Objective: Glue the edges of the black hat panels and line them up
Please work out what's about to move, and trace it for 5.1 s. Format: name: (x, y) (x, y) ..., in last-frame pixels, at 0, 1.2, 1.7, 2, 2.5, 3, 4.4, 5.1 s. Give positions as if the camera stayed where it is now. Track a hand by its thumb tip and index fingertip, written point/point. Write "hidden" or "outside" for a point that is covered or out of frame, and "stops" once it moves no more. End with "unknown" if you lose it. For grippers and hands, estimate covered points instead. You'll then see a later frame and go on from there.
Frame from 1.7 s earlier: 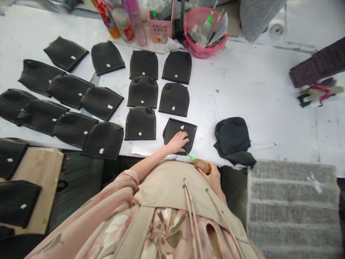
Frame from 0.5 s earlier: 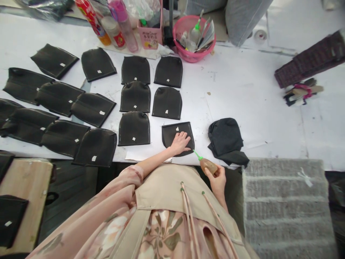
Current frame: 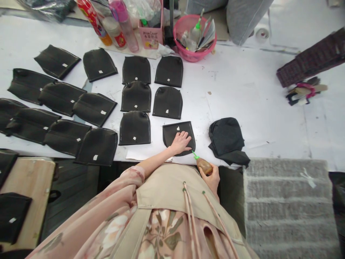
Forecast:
glue bottle with green nozzle: (204, 166) (204, 166) (201, 168) (199, 170) (199, 170) (195, 171) (197, 171) (201, 171)
left hand: (190, 148)/(189, 140) (188, 149)/(190, 138) (188, 149)/(190, 138) (188, 149)/(190, 138) (180, 154)/(185, 143) (179, 153)/(184, 143) (185, 151)/(186, 141) (190, 150)/(188, 141)
right hand: (201, 168)/(208, 164) (200, 168)/(208, 164) (198, 170)/(205, 165) (196, 171)/(203, 166) (195, 172)/(203, 166) (193, 175)/(199, 167) (194, 173)/(201, 167) (197, 173)/(205, 169)

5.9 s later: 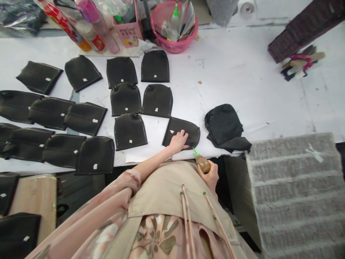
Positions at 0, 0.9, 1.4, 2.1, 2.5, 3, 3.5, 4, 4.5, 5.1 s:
glue bottle with green nozzle: (203, 163) (198, 164) (194, 162) (185, 157) (179, 154) (181, 155) (192, 153) (224, 146) (234, 142) (252, 142)
black hat panel: (182, 133) (182, 134) (184, 134) (182, 134) (182, 134) (182, 133) (183, 135) (179, 128) (192, 67) (191, 70)
left hand: (187, 146)/(187, 136) (188, 146)/(186, 136) (172, 137)/(171, 133) (166, 138)/(166, 138) (166, 138)/(166, 138) (165, 138)/(165, 139) (167, 139)/(167, 137) (173, 131)/(177, 123) (192, 82)/(190, 79) (206, 107)/(205, 106)
right hand: (199, 166)/(207, 161) (194, 166)/(202, 161) (190, 165)/(197, 159) (182, 160)/(188, 153) (177, 157)/(181, 150) (180, 159)/(183, 150) (193, 153)/(193, 151) (230, 148)/(226, 142) (239, 143)/(233, 139) (259, 143)/(247, 138)

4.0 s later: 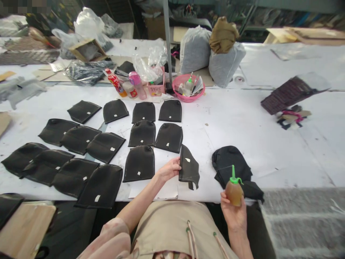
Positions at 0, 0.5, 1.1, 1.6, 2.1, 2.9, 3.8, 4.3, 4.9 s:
glue bottle with green nozzle: (234, 192) (244, 188) (263, 191) (261, 195) (262, 198) (244, 197) (230, 183) (231, 170) (232, 183)
black hat panel: (189, 167) (200, 115) stops
black hat panel: (231, 163) (231, 163) (231, 163) (232, 166) (234, 170) (194, 172) (196, 176) (211, 185) (210, 170)
left hand: (183, 170)/(186, 161) (200, 125)/(198, 123) (212, 146)/(211, 145) (218, 151)/(218, 150) (221, 152)/(223, 151) (208, 184)/(209, 188) (206, 187)/(204, 185) (202, 180)/(202, 179) (201, 138)/(201, 139)
right hand: (240, 196)/(235, 187) (250, 191)/(242, 183) (271, 194)/(257, 185) (266, 197)/(255, 191) (265, 200)/(257, 195) (252, 201)/(240, 195) (237, 187)/(232, 183) (236, 171)/(233, 169) (238, 184)/(231, 181)

